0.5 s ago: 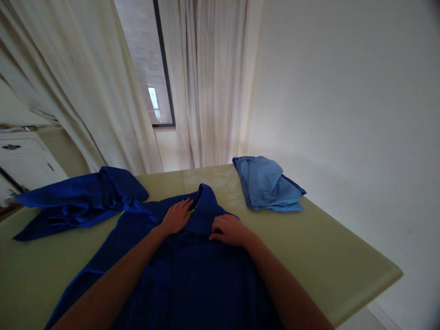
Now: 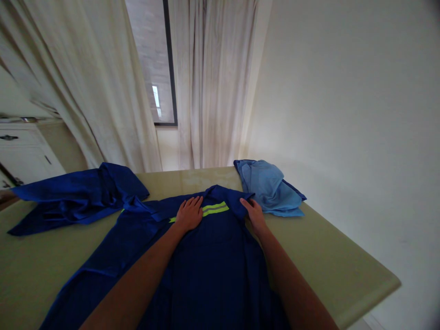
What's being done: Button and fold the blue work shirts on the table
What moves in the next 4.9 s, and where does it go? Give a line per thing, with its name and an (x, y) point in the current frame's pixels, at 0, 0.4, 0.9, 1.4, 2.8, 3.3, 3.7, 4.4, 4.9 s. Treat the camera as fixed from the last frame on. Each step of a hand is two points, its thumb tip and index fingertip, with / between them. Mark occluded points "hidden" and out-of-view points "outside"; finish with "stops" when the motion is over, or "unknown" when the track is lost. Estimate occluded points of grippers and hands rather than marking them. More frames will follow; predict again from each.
blue work shirt with reflective stripe: (189, 257) (191, 260) (190, 264) (179, 263) (163, 276) (165, 278) (167, 273) (167, 269) (164, 270)
left hand: (202, 208)/(203, 198) (202, 211)/(203, 201) (193, 199)/(196, 205) (154, 194)/(150, 191) unknown
right hand: (242, 199)/(241, 198) (239, 210)/(233, 212) (210, 245)/(216, 226) (205, 236)/(205, 222) (206, 235)/(202, 222) (205, 235)/(202, 222) (206, 236)/(203, 222) (138, 217)/(144, 203) (123, 226)/(121, 218)

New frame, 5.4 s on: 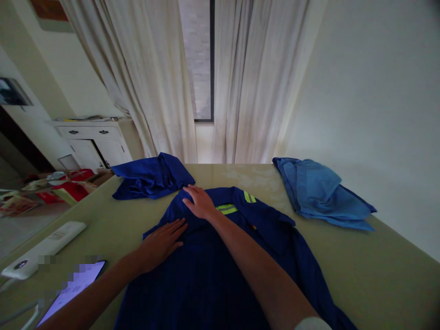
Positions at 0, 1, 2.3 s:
blue work shirt with reflective stripe: (213, 257) (228, 283) (237, 267)
left hand: (178, 241)/(186, 227) outside/(158, 284) outside/(191, 310)
right hand: (185, 200)/(185, 189) (265, 247)/(262, 225) outside/(308, 291)

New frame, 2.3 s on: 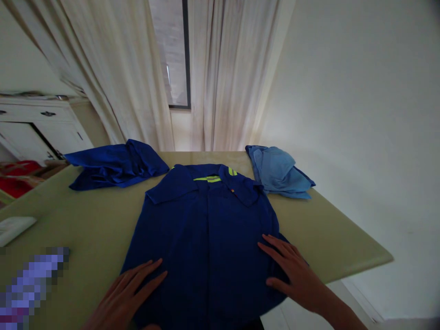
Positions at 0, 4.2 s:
blue work shirt with reflective stripe: (206, 237) (209, 226)
right hand: (267, 282)/(260, 245) (300, 199)/(298, 193)

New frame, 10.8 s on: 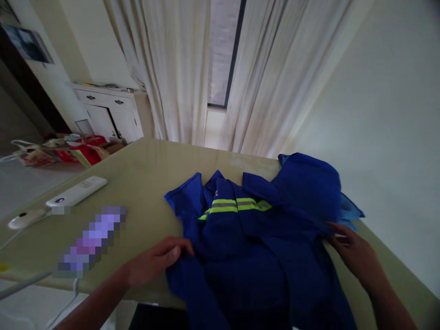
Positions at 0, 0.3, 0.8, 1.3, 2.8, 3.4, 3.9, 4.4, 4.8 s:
blue work shirt with reflective stripe: (251, 252) (242, 257) (236, 251) (247, 250) (225, 237) (219, 231) (216, 227) (220, 226) (221, 224)
left hand: (185, 246)/(192, 251) (213, 202)/(207, 190) (189, 194)/(196, 181) (194, 196)/(201, 185) (202, 202)/(200, 189) (206, 186)/(203, 177) (185, 173)/(182, 168) (157, 174)/(149, 174) (184, 151)/(183, 149)
right hand: (330, 230)/(328, 226) (271, 217)/(274, 203) (269, 204)/(267, 206) (345, 208)/(348, 204) (263, 203)/(269, 194) (245, 196)/(248, 185) (241, 188)/(246, 180) (244, 186)/(249, 179) (244, 186)/(249, 180)

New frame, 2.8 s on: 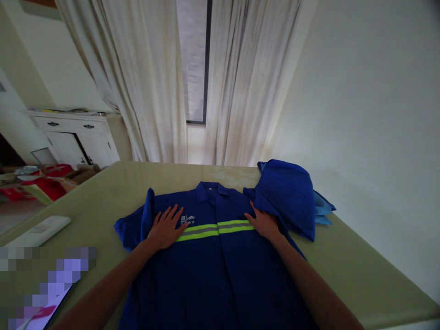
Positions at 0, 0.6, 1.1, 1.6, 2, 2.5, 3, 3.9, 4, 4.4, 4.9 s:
blue work shirt with reflective stripe: (214, 257) (208, 252) (205, 246) (208, 243) (208, 241) (211, 245) (211, 248) (212, 243) (212, 241) stops
left hand: (186, 223)/(183, 209) (190, 205)/(186, 195) (166, 195)/(163, 190) (133, 200)/(124, 201) (161, 173)/(160, 170) (178, 215)/(175, 200) (153, 219)/(162, 208) (183, 195)/(176, 190) (186, 195)/(178, 189) stops
right hand: (247, 213)/(252, 203) (229, 209)/(231, 197) (225, 201)/(229, 192) (228, 198)/(232, 190) (228, 199)/(232, 191) (227, 198)/(231, 192) (227, 198)/(231, 191) (234, 196)/(231, 191) (234, 196)/(232, 191) (250, 184)/(253, 181) (275, 192)/(282, 193)

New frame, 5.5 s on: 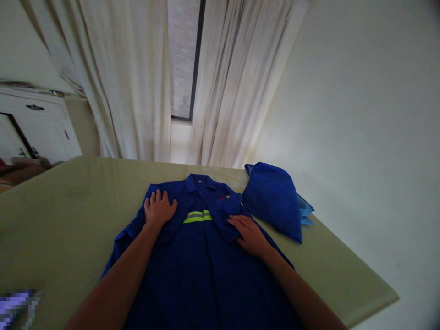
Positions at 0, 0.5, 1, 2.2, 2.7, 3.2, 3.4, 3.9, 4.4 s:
blue work shirt with reflective stripe: (203, 252) (202, 252) (197, 249) (198, 239) (197, 243) (198, 246) (200, 251) (203, 252) (203, 243)
left hand: (174, 200)/(164, 192) (176, 198)/(174, 191) (228, 202)/(228, 197) (231, 188)/(231, 188) (229, 185)/(224, 188) (229, 197)/(222, 200) (225, 203)/(218, 202) (213, 210)/(208, 208) (193, 179)/(187, 177)
right hand: (240, 234)/(227, 220) (244, 230)/(233, 218) (246, 231)/(232, 219) (246, 230)/(233, 220) (247, 229)/(235, 219) (257, 225)/(246, 214) (260, 223)/(250, 216) (267, 226)/(252, 215) (226, 251)/(223, 226)

